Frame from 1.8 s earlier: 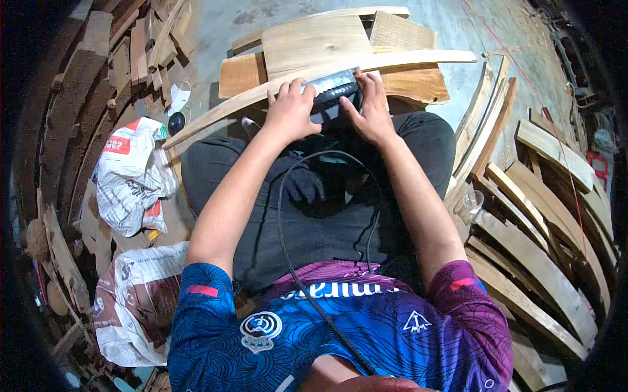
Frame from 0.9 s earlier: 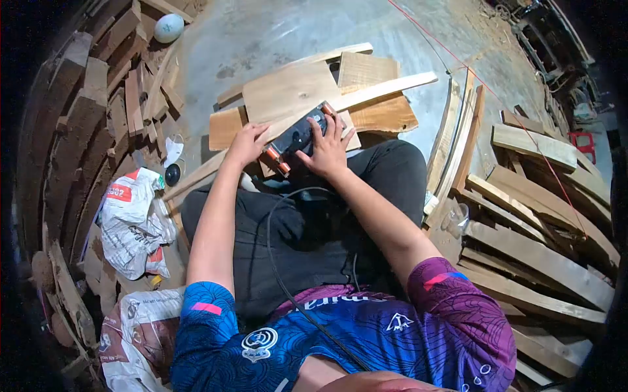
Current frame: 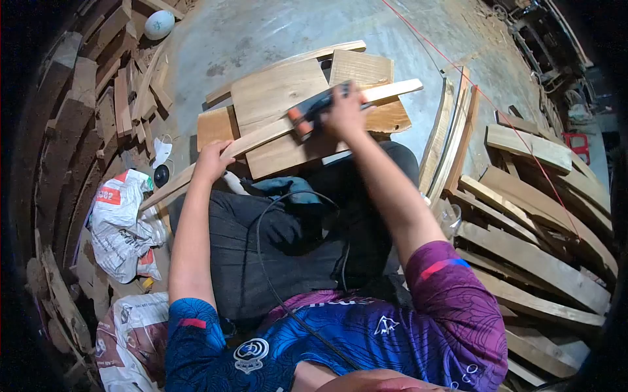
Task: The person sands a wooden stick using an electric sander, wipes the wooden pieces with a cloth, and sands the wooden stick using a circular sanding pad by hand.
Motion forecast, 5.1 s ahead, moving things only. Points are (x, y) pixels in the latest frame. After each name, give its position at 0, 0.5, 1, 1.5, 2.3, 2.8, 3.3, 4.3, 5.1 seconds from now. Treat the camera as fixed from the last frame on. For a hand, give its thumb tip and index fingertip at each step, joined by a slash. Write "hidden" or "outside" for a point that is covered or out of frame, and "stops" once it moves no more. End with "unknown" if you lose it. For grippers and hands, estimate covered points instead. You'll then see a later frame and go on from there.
black hand sander with orange clamps: (327, 110) (333, 102) (408, 93) (309, 116) (299, 111) (270, 125) (347, 104) (232, 143) (183, 165)
long curved pale wooden stick: (280, 127) (282, 126) (268, 130) (265, 132) (254, 134) (253, 131) (260, 129) (273, 127) (253, 134)
left hand: (232, 162)/(232, 142) (233, 158)/(232, 137) (234, 157)/(231, 136) (235, 158)/(233, 137) (233, 155)/(229, 132) (236, 154)/(232, 129) (229, 156)/(226, 137) (250, 137)/(237, 135) (191, 164)/(185, 161)
right hand: (327, 116)/(336, 89) (312, 112)/(341, 84) (401, 88)/(422, 82) (286, 123)/(317, 96) (287, 114)/(315, 96) (255, 134)/(283, 105) (332, 97)/(362, 89) (316, 122)/(313, 107) (302, 125)/(321, 98)

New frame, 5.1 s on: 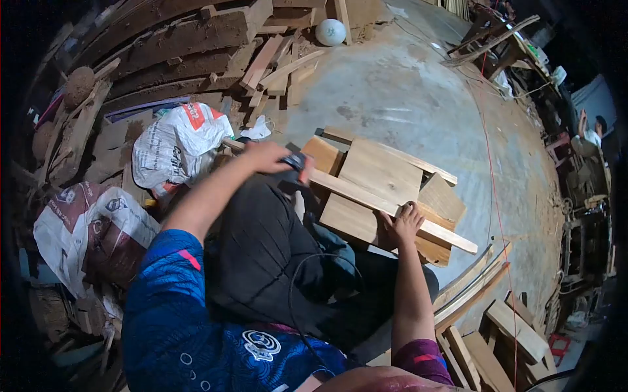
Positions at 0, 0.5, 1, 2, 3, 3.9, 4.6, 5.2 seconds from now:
black hand sander with orange clamps: (283, 163) (304, 176) (260, 150) (299, 173) (254, 150) (247, 150) (241, 147) (232, 146)
left hand: (290, 169)/(285, 161) (316, 184)/(308, 175) (271, 152)/(266, 145) (307, 184)/(308, 176) (263, 152)/(256, 145) (251, 151)/(246, 145) (246, 148)/(241, 142) (235, 148)/(230, 143)

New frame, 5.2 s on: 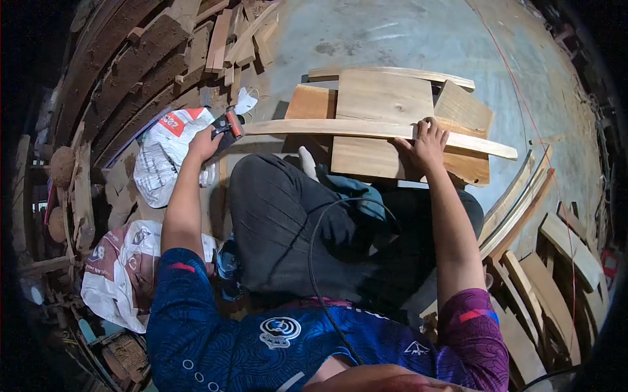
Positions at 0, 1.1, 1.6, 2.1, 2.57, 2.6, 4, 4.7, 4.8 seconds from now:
black hand sander with orange clamps: (218, 132) (301, 131) (222, 124) (234, 124) (317, 129) (317, 129) (361, 122) stops
long curved pale wooden stick: hidden (361, 129) (359, 127) (362, 127) (364, 128) (364, 127) (360, 129) (345, 128) (344, 124)
left hand: (221, 133)/(216, 131) (311, 137)/(308, 129) (227, 122)/(222, 116) (242, 123)/(238, 116) (327, 131)/(320, 123) (331, 132)/(325, 125) (384, 132)/(380, 108) (307, 116)/(306, 116) (306, 119)/(307, 116)

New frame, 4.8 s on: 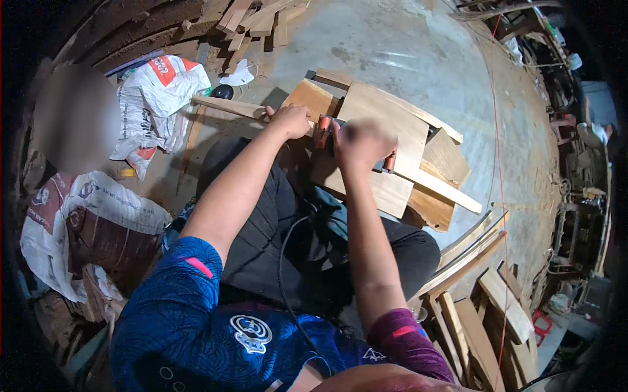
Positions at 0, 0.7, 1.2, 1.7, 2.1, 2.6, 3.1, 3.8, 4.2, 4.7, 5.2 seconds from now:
black hand sander with orange clamps: (356, 145) (357, 153) (438, 182) (407, 172) (397, 163) (464, 203) (418, 179) (405, 165) (421, 179) (352, 151) (404, 176)
long curved pale wooden stick: (339, 137) (338, 144) (337, 146) (336, 149) (344, 154) (346, 154) (374, 161) (381, 165) (370, 162) (356, 161) (343, 157)
left hand: (304, 118)/(305, 115) (302, 132)/(304, 126) (303, 125)/(303, 126) (284, 126)/(289, 124) (283, 137)/(293, 128) (284, 138)/(292, 128) (283, 135)/(293, 126) (285, 139)/(295, 129) (283, 140)/(295, 129) (305, 127)/(303, 129) (320, 125)/(324, 125)
right hand: (336, 127)/(356, 130) (335, 147)/(363, 143) (432, 173)/(448, 180) (398, 167)/(417, 166) (383, 155)/(407, 156) (458, 193)/(470, 199) (406, 178)/(426, 170) (391, 150)/(412, 153) (410, 169)/(428, 171) (326, 142)/(355, 140) (393, 164)/(414, 169)

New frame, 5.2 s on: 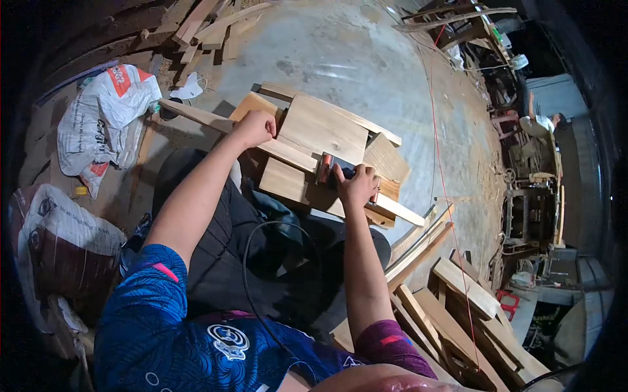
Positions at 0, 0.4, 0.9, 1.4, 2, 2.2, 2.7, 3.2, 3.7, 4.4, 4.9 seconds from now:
black hand sander with orange clamps: (347, 178) (347, 177) (347, 179) (338, 163) (336, 161) (335, 160) (337, 172) (340, 184) (314, 162) (259, 119) (230, 113)
long curved pale wooden stick: (296, 157) (274, 155) (274, 155) (274, 155) (274, 155) (274, 155) (274, 155) (274, 155) (274, 155) (348, 170) (341, 171)
left hand: (267, 136)/(271, 135) (276, 127)/(277, 126) (314, 109)/(311, 104) (342, 339)/(309, 336) (287, 328)/(286, 331) (286, 316)/(283, 320) (283, 308)/(278, 318) (337, 323)/(341, 327) (319, 185)/(332, 157) (278, 117)/(259, 114) (248, 115)/(232, 111)
right hand: (336, 168)/(357, 171) (336, 169)/(356, 172) (336, 168)/(357, 172) (335, 168)/(356, 171) (335, 168)/(356, 172) (335, 168)/(356, 172) (335, 168)/(357, 171) (336, 168)/(357, 171) (329, 166)/(337, 158) (334, 173)/(349, 163) (326, 176)/(342, 160)

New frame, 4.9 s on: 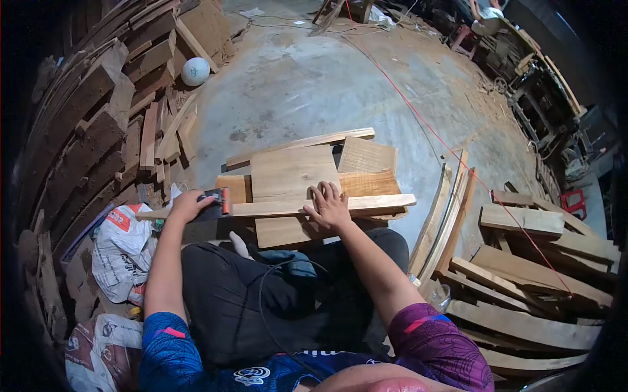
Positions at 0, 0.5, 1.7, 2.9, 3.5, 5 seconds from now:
black hand sander with orange clamps: (203, 205) (234, 211) (217, 216) (152, 221) (246, 215) (274, 212)
long curved pale wooden stick: (275, 209) (276, 206) (269, 205) (259, 209) (274, 201) (265, 209)
left hand: (215, 199)/(205, 202) (255, 213)/(241, 207) (240, 205)/(230, 212) (152, 207)/(150, 216) (272, 215)/(253, 217) (261, 223)/(259, 202)
right hand: (305, 208)/(314, 186) (300, 226)/(312, 194) (304, 217)/(308, 192) (304, 216)/(307, 194) (307, 214)/(313, 197) (291, 219)/(286, 190)

